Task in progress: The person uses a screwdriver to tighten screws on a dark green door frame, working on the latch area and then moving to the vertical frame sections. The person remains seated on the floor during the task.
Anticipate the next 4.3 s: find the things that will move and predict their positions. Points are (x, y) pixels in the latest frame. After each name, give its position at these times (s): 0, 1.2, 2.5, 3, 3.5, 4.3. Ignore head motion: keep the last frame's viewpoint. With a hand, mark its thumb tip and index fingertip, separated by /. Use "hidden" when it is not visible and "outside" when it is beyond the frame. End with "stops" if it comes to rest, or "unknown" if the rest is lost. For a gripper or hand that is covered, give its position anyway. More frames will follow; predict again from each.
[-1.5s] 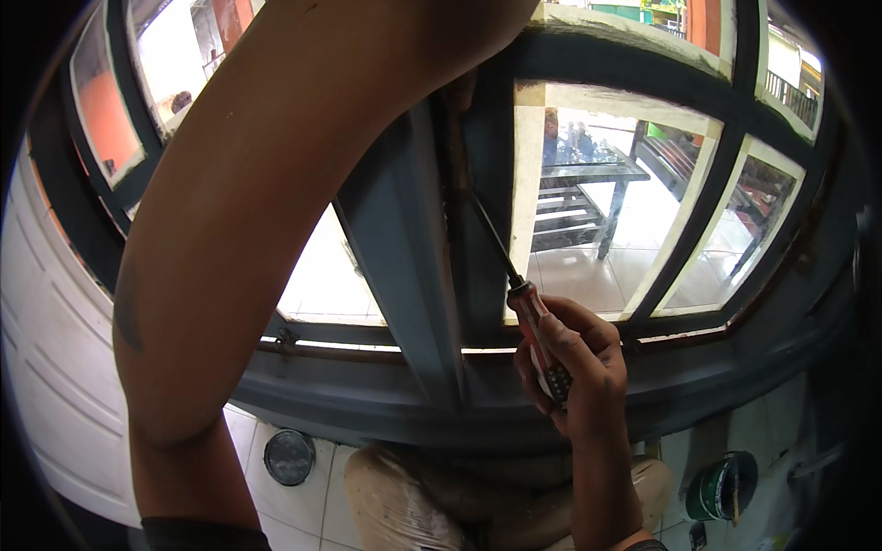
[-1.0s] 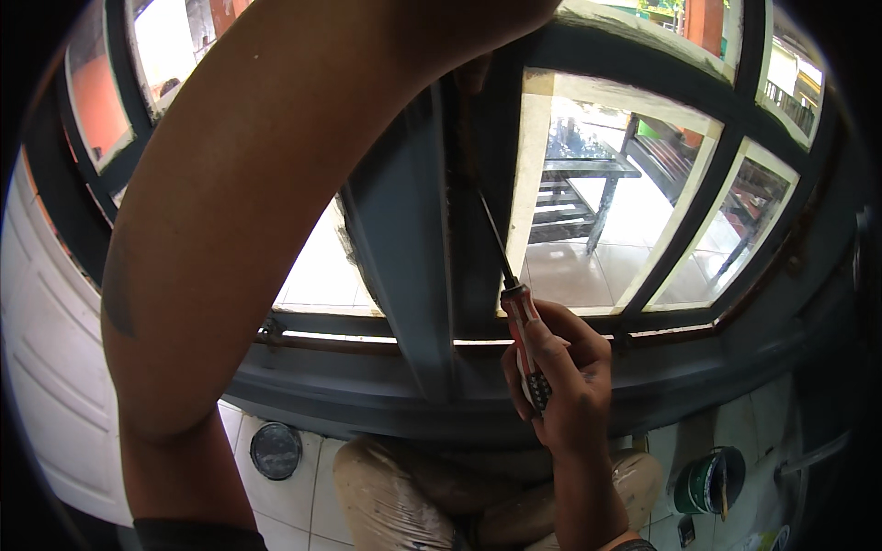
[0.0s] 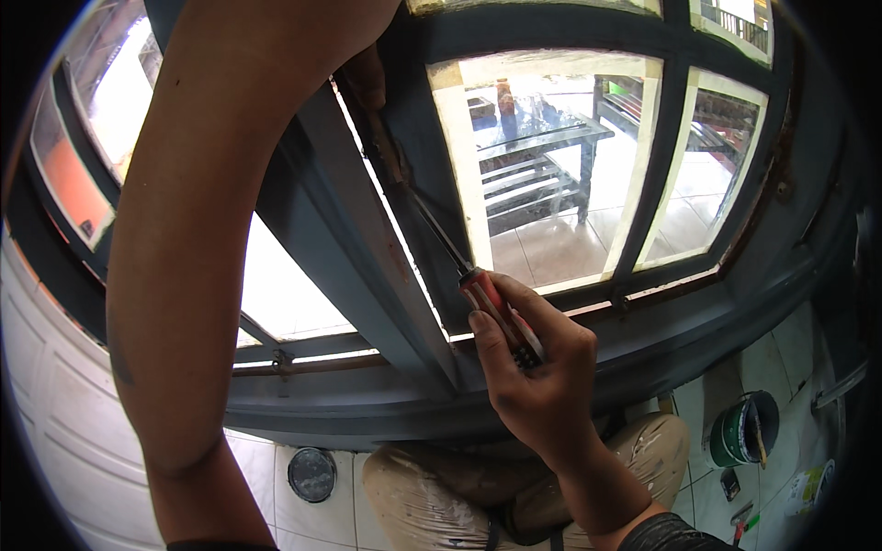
red-handled screwdriver: (480, 289) (455, 247) (449, 307) (439, 312) (415, 308) (439, 307)
dark green glazed window sash: (613, 83) (613, 53) (601, 84) (609, 81) (633, 73) (659, 71)
dark green glazed window sash: (90, 152) (102, 212) (129, 190) (114, 190) stops
left hand: outside (238, 194)/(261, 167) (332, 180)/(365, 159) (331, 166)/(371, 155) (343, 161)/(376, 152) (339, 160)/(376, 158)
right hand: (483, 313)/(486, 280) (460, 258)/(467, 289) (460, 318)/(442, 333) (460, 285)/(437, 307) (428, 279)/(404, 307) (442, 271)/(428, 297)

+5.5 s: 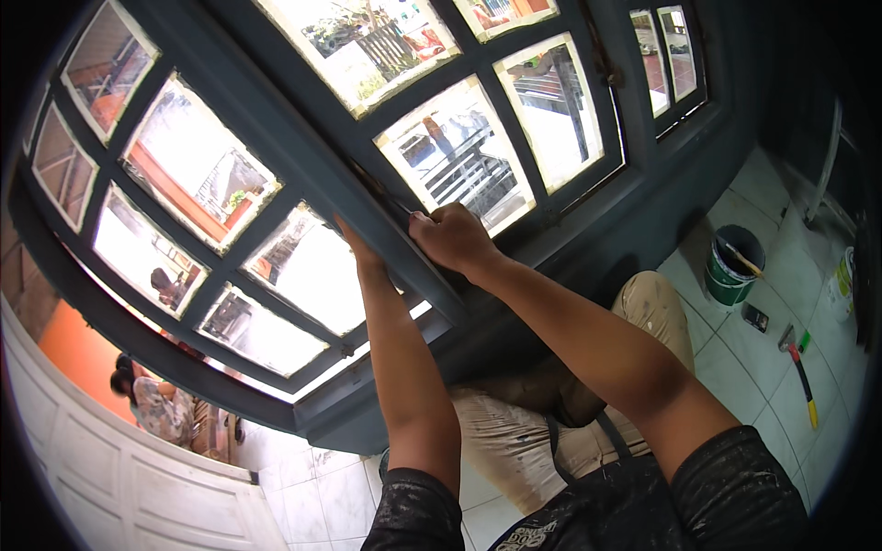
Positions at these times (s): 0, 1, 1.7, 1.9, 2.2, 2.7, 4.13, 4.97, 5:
red-handled screwdriver: (418, 219) (420, 211) (417, 234) (411, 238) (424, 233) (418, 227) (433, 223) stops
dark green glazed window sash: (475, 76) (477, 83) (474, 86) (472, 83) (472, 85) (474, 83) (473, 84) (475, 97) (474, 97)
right hand: (419, 225)/(423, 231) (425, 224)/(432, 223) (409, 227)/(413, 249) (406, 232)/(408, 252) (423, 246)/(438, 247) (414, 235)/(426, 240) (434, 227)/(434, 229) (427, 227)/(432, 238) (426, 227)/(431, 237)

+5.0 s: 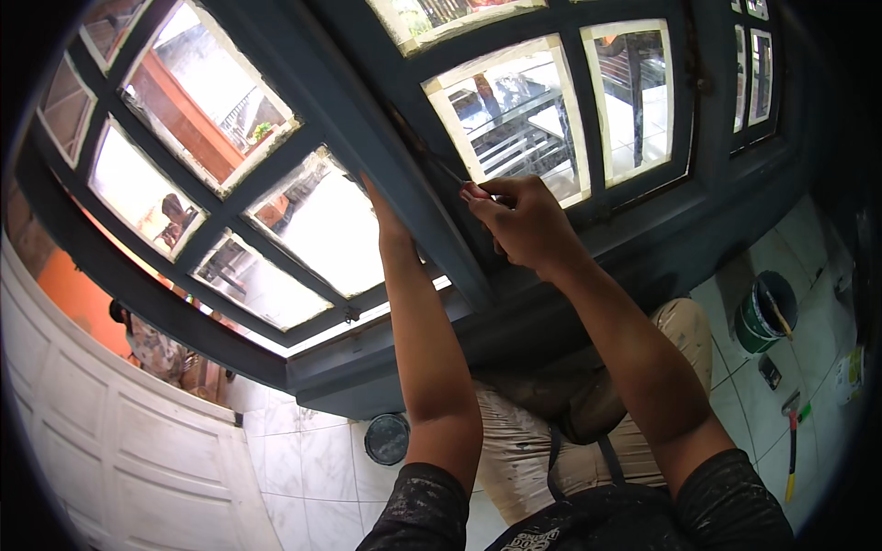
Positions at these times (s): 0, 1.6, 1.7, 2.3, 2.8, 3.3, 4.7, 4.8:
left hand: (363, 159)/(396, 143) (363, 160)/(397, 145) (364, 157)/(398, 139) (366, 151)/(402, 132) (364, 154)/(389, 140) (386, 150)/(393, 139) stops

